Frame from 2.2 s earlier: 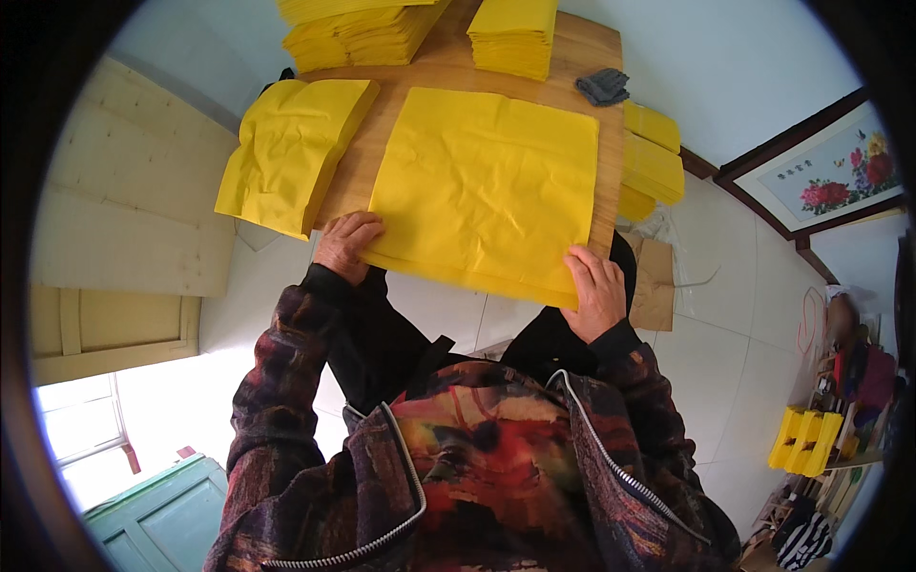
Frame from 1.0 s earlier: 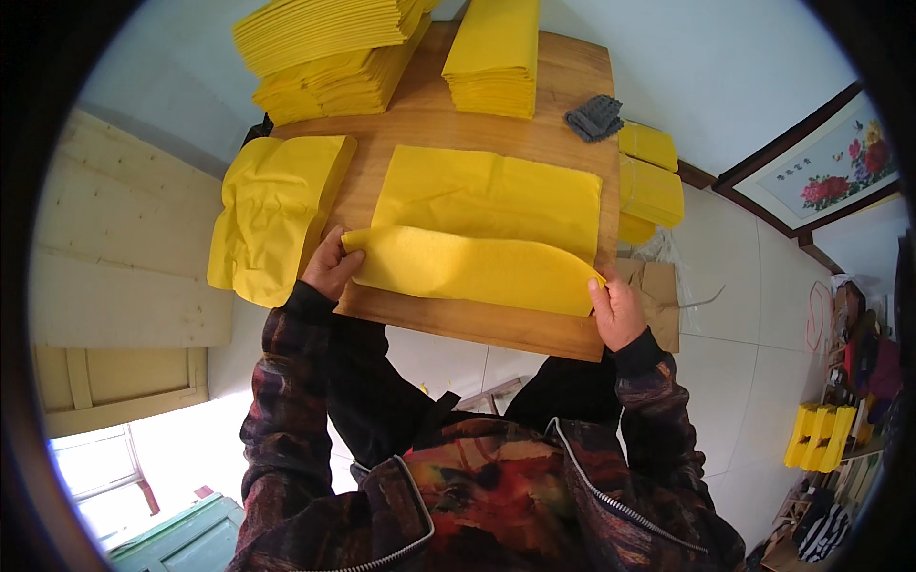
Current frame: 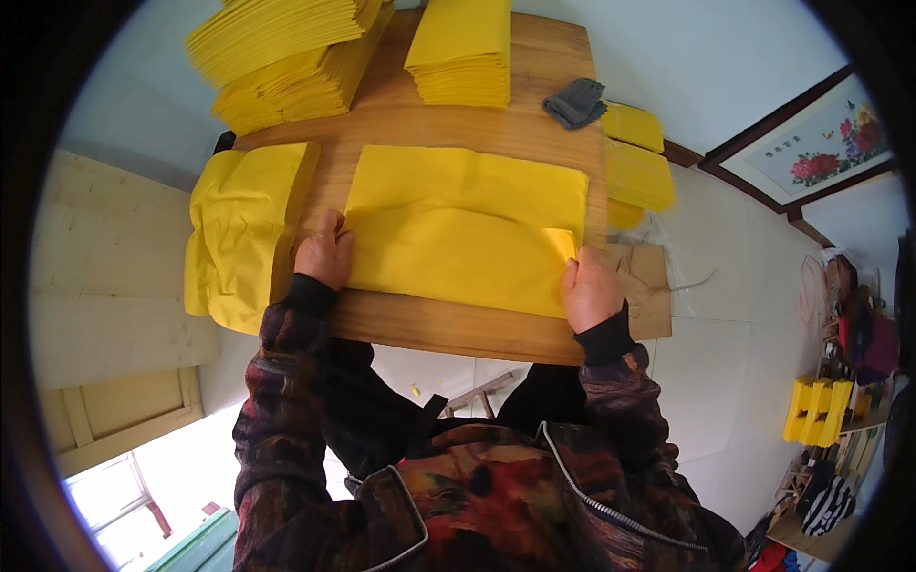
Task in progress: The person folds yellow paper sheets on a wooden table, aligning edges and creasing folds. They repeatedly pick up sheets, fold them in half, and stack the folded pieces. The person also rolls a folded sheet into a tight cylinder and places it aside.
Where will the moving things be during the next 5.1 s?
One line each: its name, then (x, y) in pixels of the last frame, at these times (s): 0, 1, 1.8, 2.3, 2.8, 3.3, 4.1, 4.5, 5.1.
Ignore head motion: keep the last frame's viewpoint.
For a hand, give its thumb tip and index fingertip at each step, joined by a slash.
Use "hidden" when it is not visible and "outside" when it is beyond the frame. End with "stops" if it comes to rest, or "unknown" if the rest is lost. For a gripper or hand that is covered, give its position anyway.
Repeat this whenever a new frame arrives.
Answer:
left hand: (349, 233)/(341, 222) (350, 229)/(338, 211) (353, 231)/(345, 211) (415, 277)/(402, 227) (401, 267)/(388, 222) (400, 267)/(380, 221) (390, 249)/(375, 209) (436, 315)/(420, 289) (402, 267)/(387, 212)
right hand: (568, 263)/(580, 265) (571, 268)/(586, 268) (491, 317)/(513, 257) (485, 317)/(510, 255) (404, 278)/(409, 236) (498, 292)/(537, 240) (501, 295)/(521, 242) (512, 293)/(529, 254) (410, 396)/(402, 365)

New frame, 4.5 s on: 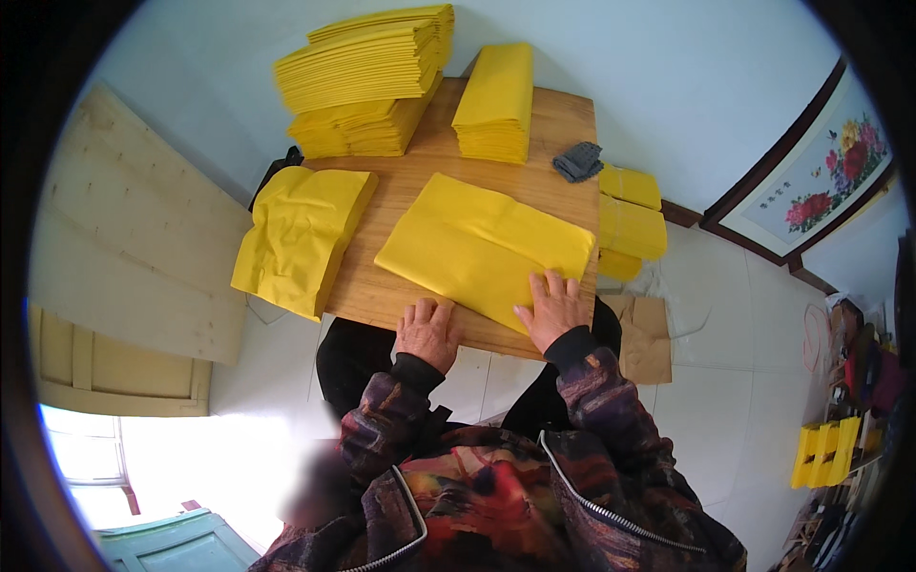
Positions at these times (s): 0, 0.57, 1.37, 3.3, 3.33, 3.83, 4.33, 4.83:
yellow paper sheet: (487, 250) (493, 272) (463, 267) (461, 276) (461, 276) (461, 288) (462, 292) (463, 278)
left hand: (456, 324)/(445, 301) (432, 285)/(425, 239) (442, 280)/(449, 242) (401, 340)/(404, 296) (396, 336)/(403, 296) (381, 330)/(389, 308) (378, 327)/(377, 317) (374, 296)/(377, 285)
right hand: (520, 311)/(536, 280) (426, 383)/(423, 358) (500, 264)/(495, 236) (523, 341)/(534, 289) (523, 343)/(535, 291) (530, 361)/(535, 311) (544, 359)/(544, 329) (555, 311)/(560, 312)

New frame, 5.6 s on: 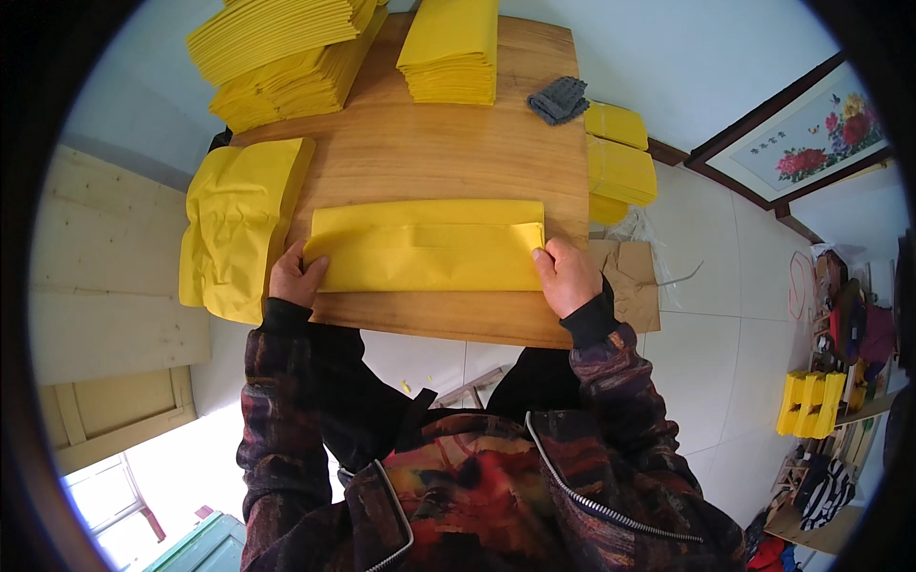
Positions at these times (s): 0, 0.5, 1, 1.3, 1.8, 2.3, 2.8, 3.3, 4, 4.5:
yellow paper sheet: (425, 246) (426, 245) (426, 245) (427, 245) (427, 242) (426, 242) (413, 239) (388, 242) (355, 247) (343, 266)
left hand: (325, 260)/(322, 243) (324, 257)/(316, 243) (327, 259)/(317, 249) (331, 254)/(318, 249) (336, 251)/(312, 221) (323, 252)/(305, 222) (306, 250)/(294, 226) (279, 255)/(273, 230) (275, 258)/(268, 230) (274, 266)/(267, 236)
right hand: (537, 251)/(548, 261) (536, 248)/(549, 257) (536, 246)/(551, 257) (536, 244)/(550, 253) (524, 243)/(541, 239) (418, 290)/(437, 230) (404, 275)/(422, 227) (398, 272)/(403, 233) (400, 310)/(393, 269) (551, 334)/(563, 325)

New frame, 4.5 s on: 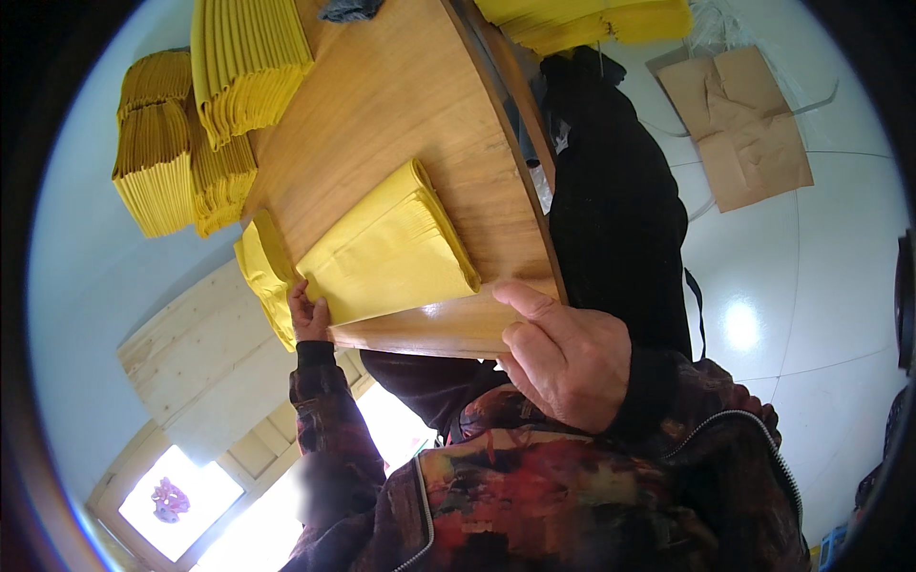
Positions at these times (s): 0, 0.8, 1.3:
yellow paper sheet: (384, 250) (384, 266) (383, 272)

